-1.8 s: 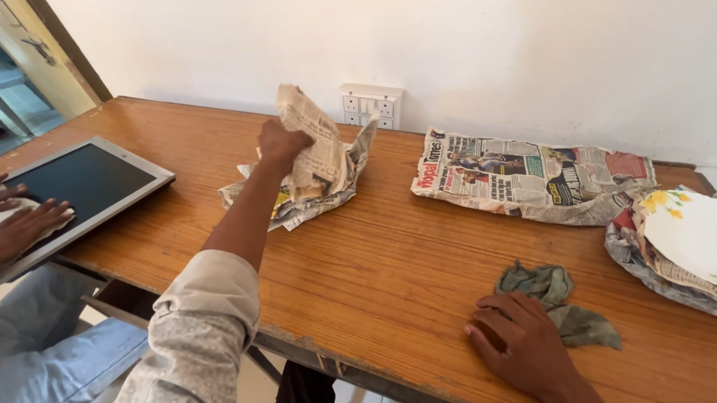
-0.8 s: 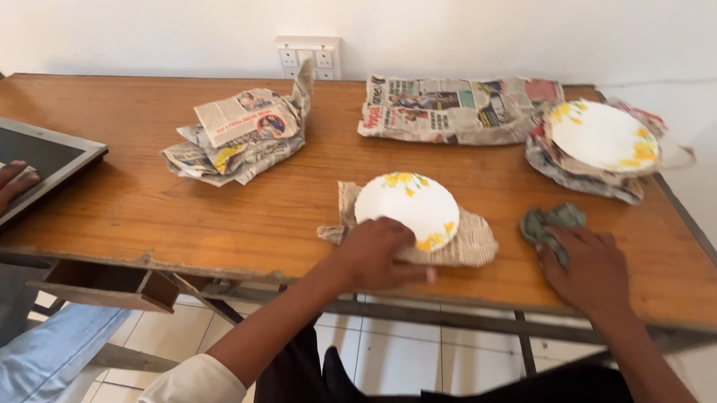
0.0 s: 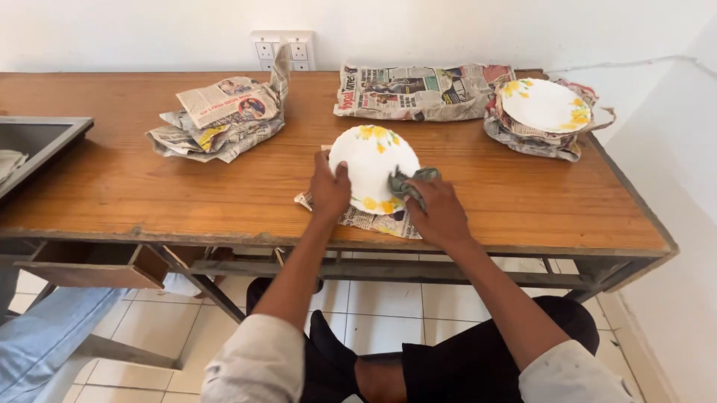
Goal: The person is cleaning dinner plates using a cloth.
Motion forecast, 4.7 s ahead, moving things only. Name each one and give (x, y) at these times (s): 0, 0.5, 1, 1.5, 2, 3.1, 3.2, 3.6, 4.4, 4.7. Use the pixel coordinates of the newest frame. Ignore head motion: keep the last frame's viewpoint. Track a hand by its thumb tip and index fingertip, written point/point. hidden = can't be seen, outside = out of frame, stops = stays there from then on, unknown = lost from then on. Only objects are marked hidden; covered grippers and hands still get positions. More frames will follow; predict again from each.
white plate with yellow flowers: (374, 169) (379, 186) (375, 186) (374, 186) (380, 189) (383, 181) (384, 193) (386, 181) (383, 191) (393, 193)
gray-green cloth: (412, 185) (365, 157) (394, 158) (395, 182) (402, 198) (388, 195) (401, 176) (375, 204) (393, 158) (378, 220)
left hand: (345, 164)/(332, 154) (336, 164)/(337, 154) (335, 162)/(335, 162) (339, 160)/(336, 168) (340, 162)/(337, 170) (337, 151)/(336, 167) (341, 164)/(340, 177) (340, 153)/(338, 170) (340, 165)/(340, 172) (347, 172)/(343, 174)
right hand: (407, 203)/(405, 186) (352, 174)/(355, 157) (388, 175)/(385, 162) (402, 200)/(399, 187) (405, 215)/(406, 202) (389, 210)/(386, 194) (406, 190)/(403, 176) (377, 214)/(370, 198) (394, 173)/(392, 160) (381, 229)/(377, 218)

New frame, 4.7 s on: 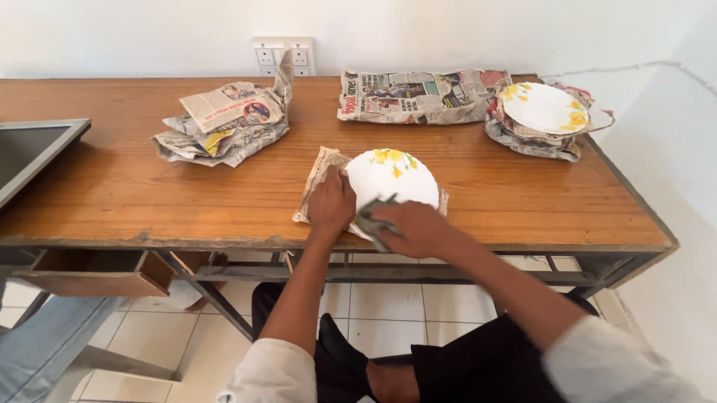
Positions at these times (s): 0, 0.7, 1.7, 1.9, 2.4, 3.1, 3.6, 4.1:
gray-green cloth: (378, 221) (419, 192) (371, 203) (402, 179) (404, 192) (398, 165) (400, 172) (403, 203)
right hand: (381, 230)/(377, 219) (417, 207)/(414, 198) (368, 219)/(365, 206) (408, 195)/(403, 183) (401, 214)/(394, 198) (396, 180)/(392, 165) (400, 187)/(396, 172) (402, 218)/(395, 211)

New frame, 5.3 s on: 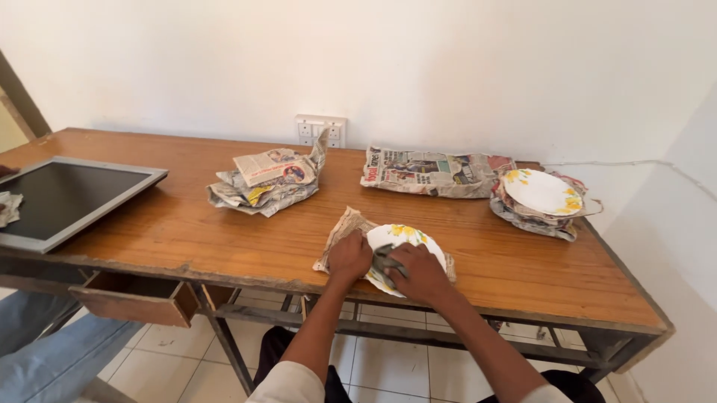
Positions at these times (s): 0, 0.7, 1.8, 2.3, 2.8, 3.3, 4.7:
white plate with yellow flowers: (404, 257) (406, 264) (401, 240) (398, 255) (389, 260) (397, 262) (384, 258)
gray-green cloth: (387, 263) (457, 256) (467, 257) (459, 226) (394, 235) (381, 232) (400, 265)
left hand: (365, 235)/(362, 241) (401, 283)/(380, 254) (368, 223)/(379, 222) (369, 241)/(367, 222) (356, 229)/(362, 225) (351, 227)/(364, 230) (356, 236)/(358, 228)
right hand: (390, 271)/(391, 257) (458, 260)/(465, 251) (464, 264)/(474, 251) (457, 224)/(462, 218) (384, 251)/(384, 231) (369, 249)/(368, 230) (390, 284)/(397, 259)

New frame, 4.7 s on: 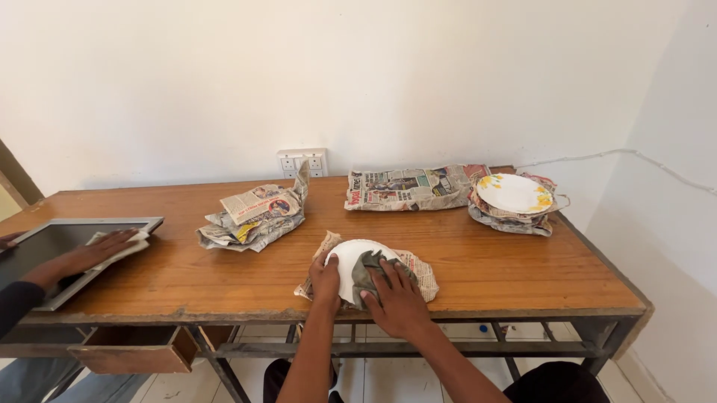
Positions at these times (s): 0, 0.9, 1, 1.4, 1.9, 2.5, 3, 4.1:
gray-green cloth: (374, 275) (343, 249) (340, 253) (399, 261) (364, 262) (356, 245) (382, 272) (354, 247)
left hand: (334, 254)/(337, 247) (322, 249)/(335, 249) (319, 249)/(330, 246) (331, 251)/(332, 246) (328, 255)/(329, 248) (332, 251)/(331, 244) (337, 249)/(332, 245) (322, 243)/(336, 247)
right hand: (366, 295)/(372, 270) (340, 263)/(348, 241) (337, 278)/(338, 255) (396, 275)/(404, 257) (358, 287)/(363, 262) (350, 266)/(355, 243) (386, 294)/(385, 270) (354, 263)/(356, 245)

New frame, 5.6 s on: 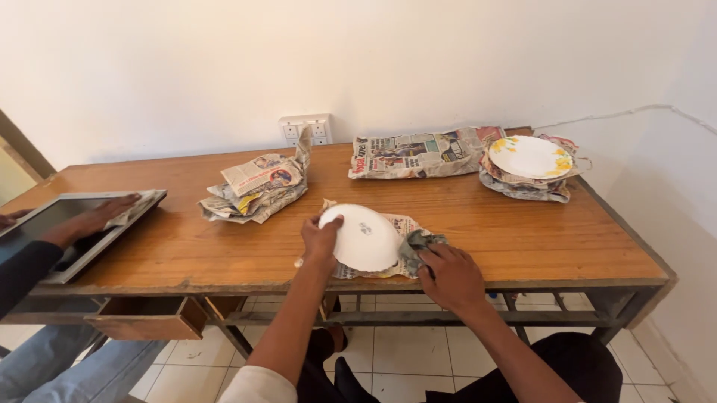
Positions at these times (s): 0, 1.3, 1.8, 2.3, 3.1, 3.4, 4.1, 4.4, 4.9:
white plate with yellow flowers: (362, 237) (371, 243) (375, 248) (364, 240) (375, 243) (375, 241) (385, 246) (386, 245) (383, 251)
torn beige newspaper sheet: (399, 244) (399, 244) (406, 251) (331, 232) (371, 267) (370, 268) (392, 270) (394, 269) (384, 278)
gray-green cloth: (420, 249) (510, 236) (527, 248) stops
left hand: (342, 217)/(326, 216) (398, 274)/(388, 260) (363, 246)/(334, 229) (317, 243)/(312, 241) (340, 249)/(339, 247) (345, 242)/(319, 210) (352, 248)/(353, 238) stops
right hand: (423, 268)/(421, 253) (506, 247)/(509, 241) (413, 275)/(425, 249) (382, 265)/(381, 246) (389, 259)/(428, 218) (392, 251)/(443, 212) (422, 241)/(442, 227) (432, 242)/(433, 230) (406, 245)/(403, 232)

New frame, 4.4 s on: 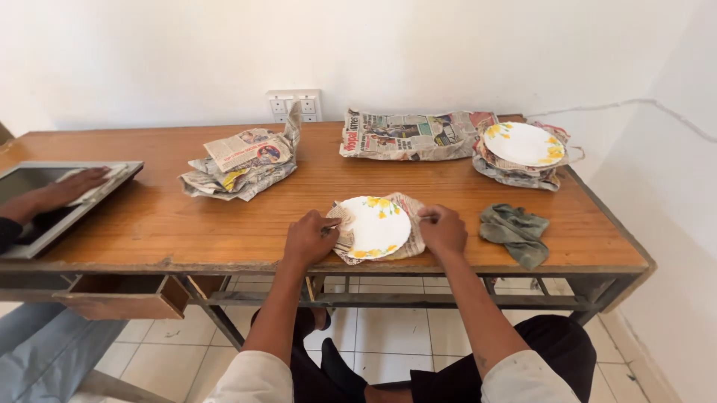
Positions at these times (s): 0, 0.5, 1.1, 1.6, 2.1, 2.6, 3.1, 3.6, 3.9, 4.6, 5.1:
white plate with yellow flowers: (373, 227) (368, 234) (368, 229) (368, 233) (366, 240) (372, 228) (481, 155) (518, 133) (499, 132) stops
torn beige newspaper sheet: (381, 252) (370, 260) (369, 258) (369, 261) (367, 269) (355, 241) (459, 166) (497, 133) (482, 135) stops
left hand: (335, 230)/(337, 221) (336, 233)/(339, 224) (337, 233)/(315, 201) (339, 233)/(331, 211) (337, 241)/(338, 235) (345, 263)/(345, 240) (452, 198)/(446, 173) (503, 157)/(492, 154) (492, 159)/(488, 129) (255, 164)/(232, 146) (273, 172)/(257, 138)
right hand: (419, 225)/(420, 214) (393, 228)/(391, 214) (397, 225)/(421, 210) (403, 226)/(398, 220) (399, 233)/(395, 225) (402, 265)/(402, 236) (499, 207)/(504, 171) (526, 170)/(544, 145) (515, 168)/(527, 142) (409, 255)/(409, 228) (413, 260)/(421, 230)

